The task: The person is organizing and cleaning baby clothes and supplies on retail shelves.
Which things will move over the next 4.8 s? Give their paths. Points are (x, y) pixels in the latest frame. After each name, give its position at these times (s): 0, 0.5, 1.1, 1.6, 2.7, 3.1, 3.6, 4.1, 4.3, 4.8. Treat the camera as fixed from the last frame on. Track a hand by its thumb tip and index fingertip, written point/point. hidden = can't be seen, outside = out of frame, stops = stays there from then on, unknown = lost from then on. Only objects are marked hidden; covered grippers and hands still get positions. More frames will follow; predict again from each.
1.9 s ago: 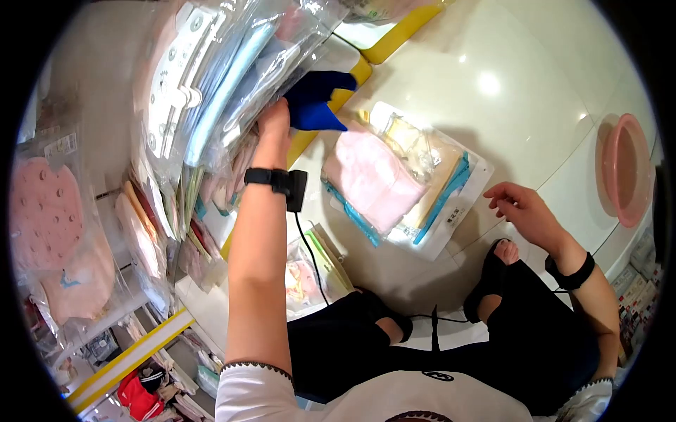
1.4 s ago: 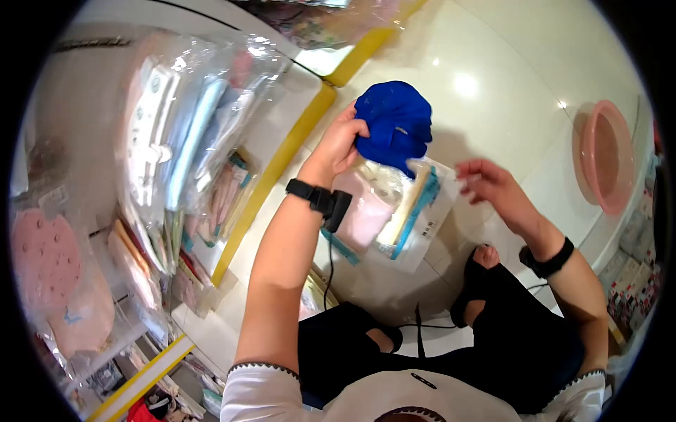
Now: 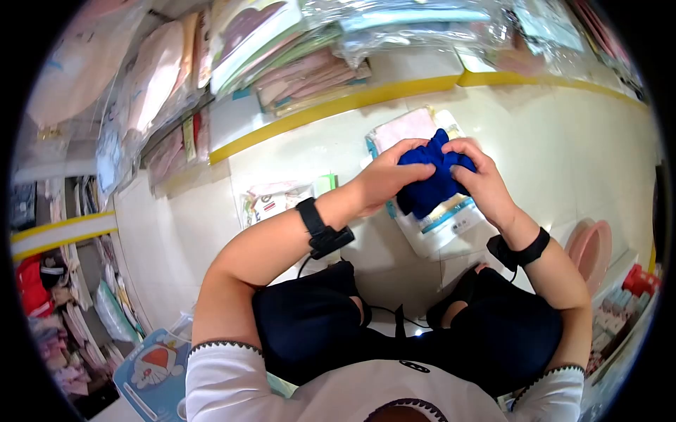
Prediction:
blue cleaning cloth: (433, 175) (458, 200) (495, 219) (500, 222) (503, 217) (504, 209) (495, 213) (469, 225) (451, 240) (447, 250)
pink cloth in blue-zip bag: (399, 135) (399, 135) (399, 135) (399, 135) (416, 150) (353, 122) (290, 93) (364, 135) (382, 153) (394, 181)
stack of pastel packaged cloths: (308, 79) (308, 79) (311, 83) (392, 72) (404, 65) stops
left hand: (430, 161)/(432, 147) (230, 100)/(234, 98) (258, 61)/(261, 61) (319, 51)/(316, 49) (394, 161)/(397, 166) (318, 133)/(323, 125) (257, 107)/(265, 98) (325, 159)/(333, 148) (341, 171)/(353, 155) (355, 194)/(366, 184)
right hand: (453, 165)/(447, 139) (470, 202)/(460, 168) (504, 219)/(501, 196) (510, 222)/(506, 201) (513, 215)/(507, 193) (516, 204)/(507, 189) (507, 209)/(498, 190) (476, 203)/(451, 197) (451, 224)/(434, 199) (439, 239)/(424, 206)

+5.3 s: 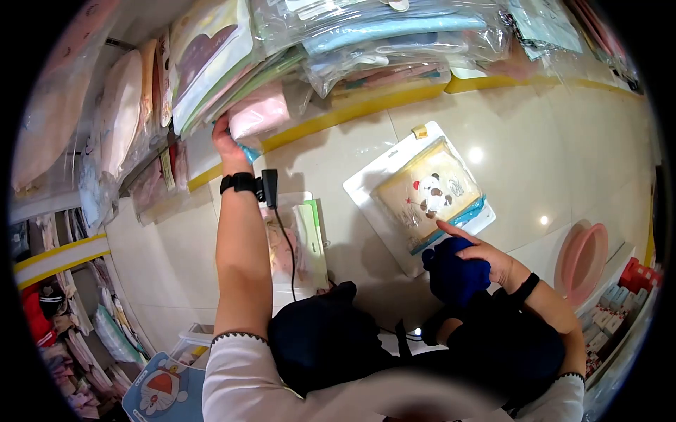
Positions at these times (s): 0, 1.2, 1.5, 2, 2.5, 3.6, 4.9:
blue cleaning cloth: (456, 271) (459, 273) (464, 274) (473, 277) (469, 282) (461, 279) (468, 253)
pink cloth in blue-zip bag: (259, 111) (293, 89) hidden hidden hidden hidden hidden
yellow panda cloth in zip bag: (429, 194) (429, 194) (429, 194) (429, 194) (431, 194) (312, 90) hidden
multicolored bibs in frosted bag: (290, 245) (290, 245) (290, 245) (290, 245) (290, 245) (290, 245) (260, 257)
left hand: (223, 117)/(232, 102) (276, 55)/(287, 55) (316, 45)/(324, 47) (334, 91)/(332, 92) (415, 191)/(420, 177) (290, 41)/(299, 35) (228, 246)/(226, 246)
right hand: (459, 256)/(439, 225) (463, 259)/(444, 240) (468, 258)/(450, 241) (477, 262)/(460, 249) (470, 267)/(454, 255) (462, 262)/(448, 252) (471, 225)/(459, 227)

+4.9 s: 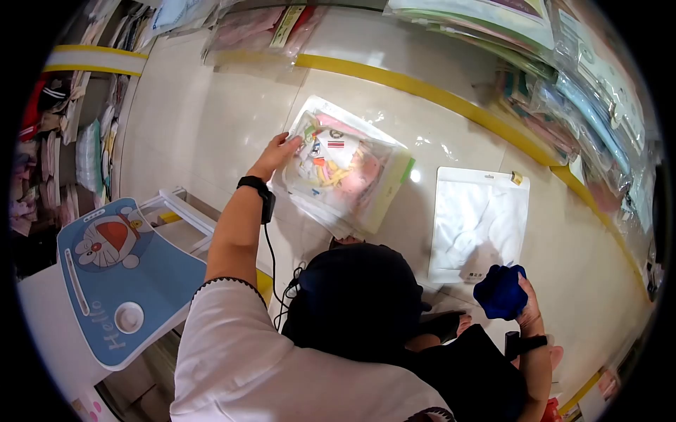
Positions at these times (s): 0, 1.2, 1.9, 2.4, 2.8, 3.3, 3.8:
blue cleaning cloth: (501, 292) (535, 258) (540, 245) (518, 258) (544, 248) (565, 268) (478, 212)
multicolored bibs in frosted bag: (340, 171) (484, 220) (484, 216) (487, 206) (490, 209) (492, 227) (489, 231)
left hand: (301, 138)/(289, 136) (471, 183)/(470, 191) (455, 182)/(452, 187) (450, 184)/(447, 186) (471, 190)/(470, 189) (450, 230)/(473, 238) (442, 210)/(434, 203)
right hand: (520, 274)/(505, 268) (537, 262)/(548, 252) (534, 253)/(542, 240) (506, 271)/(511, 257) (552, 260)/(554, 245) (574, 273)/(572, 268) (447, 229)/(453, 208)

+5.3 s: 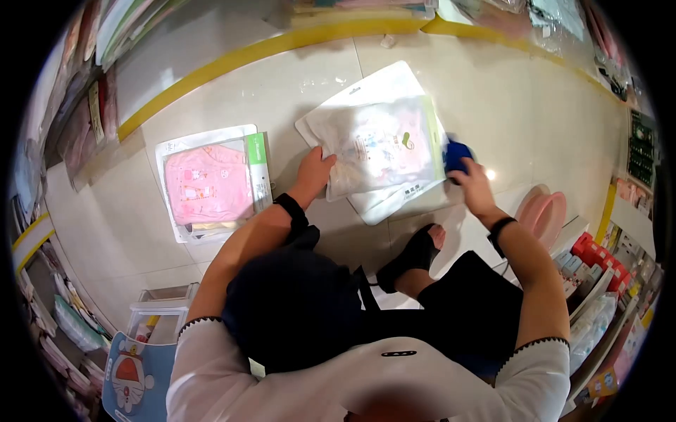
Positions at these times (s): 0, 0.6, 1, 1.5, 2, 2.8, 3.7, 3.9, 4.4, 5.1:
blue cleaning cloth: (457, 160) (415, 180) (421, 169) (444, 108) (467, 124) (350, 183) (472, 167) (492, 162) (454, 164) (470, 156)
pink bib pack with green label: (213, 184) (218, 179) (212, 171) (380, 134) (371, 138) (371, 135) (370, 133) (429, 121) (369, 144) (380, 145)
yellow bib pack with brown label: hidden (217, 241) (167, 311) (365, 210) (385, 186) (376, 148) stops
left hand: (337, 156)/(328, 154) (178, 183)/(164, 187) (172, 189)/(186, 176) (346, 143)/(352, 140) (331, 147)/(335, 140) (329, 145)/(333, 140) (320, 112)/(310, 104) (371, 125)/(371, 116) (333, 168)/(319, 158) (332, 160)/(328, 157)
right hand: (461, 183)/(451, 173) (427, 193)/(411, 178) (438, 174)/(430, 154) (438, 143)/(436, 119) (460, 136)/(457, 116) (374, 212)/(358, 202) (499, 168)/(489, 148) (522, 155)/(505, 146) (488, 133)/(458, 133) (472, 143)/(473, 133)

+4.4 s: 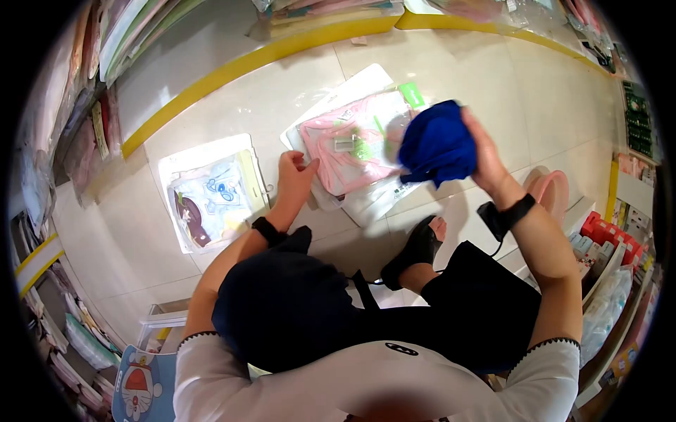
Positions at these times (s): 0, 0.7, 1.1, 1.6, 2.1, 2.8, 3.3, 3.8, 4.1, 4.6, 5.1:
blue cleaning cloth: (437, 145) (459, 143) (338, 127) (447, 105) (394, 119) (476, 154) (453, 161) (462, 146) (373, 136) (468, 118) (433, 127)
pink bib pack with green label: (357, 140) (370, 142) (377, 135) (383, 198) (369, 193) (374, 187) (369, 172) (361, 149) (353, 153) (363, 149) (363, 149)
left hand: (324, 166)/(310, 158) (324, 160)/(320, 159) (324, 154)/(320, 139) (341, 196)/(337, 184) (328, 182)/(320, 177) (329, 180)/(324, 183) (327, 167)/(328, 162) (315, 147)/(318, 143) (329, 154)/(335, 150) (273, 167)/(265, 164) (181, 213)/(185, 216)
right hand: (465, 109)/(438, 115) (460, 129)/(459, 119) (341, 158)/(323, 141) (451, 100)/(453, 80) (392, 133)/(381, 124) (468, 177)/(460, 170) (462, 168)/(457, 154) (469, 147)/(467, 132) (373, 174)/(351, 169) (474, 115)/(476, 99) (440, 127)/(437, 108)

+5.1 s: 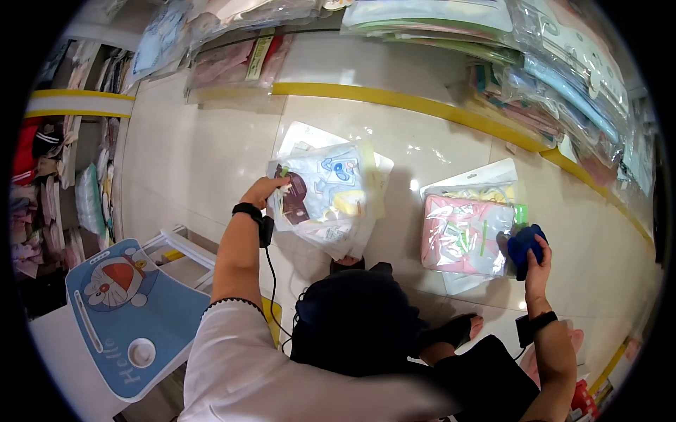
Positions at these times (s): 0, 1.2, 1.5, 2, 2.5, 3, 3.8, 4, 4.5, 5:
blue cleaning cloth: (526, 249) (510, 233) (485, 253) (550, 293) (508, 231) (549, 237) (521, 274) (519, 267) (532, 262) (515, 242)
blue bib pack with brown label: (325, 190) (472, 234) (481, 227) (542, 235) (485, 242) (492, 241) (479, 242) (479, 242) (479, 242) hidden
pink cow bib in clear bag: hidden (330, 192) (330, 192) (330, 192) (330, 192) (330, 192) (326, 192) (328, 191) (380, 174) (474, 231)
left hand: (289, 180)/(287, 184) (448, 218)/(449, 214) (446, 220)/(448, 217) (489, 256)/(509, 251) (434, 245)/(450, 247) (438, 246)/(455, 246) (305, 172)/(285, 163) (297, 186)/(280, 177) (321, 171)/(329, 153) (452, 226)/(456, 219)
right hand: (531, 252)/(536, 237) (507, 254)/(511, 231) (484, 274)/(478, 258) (562, 288)/(572, 276) (501, 253)/(501, 233) (534, 257)/(540, 235) (530, 281)/(535, 260) (528, 273)/(533, 252) (544, 264)/(553, 245) (504, 253)/(506, 233)

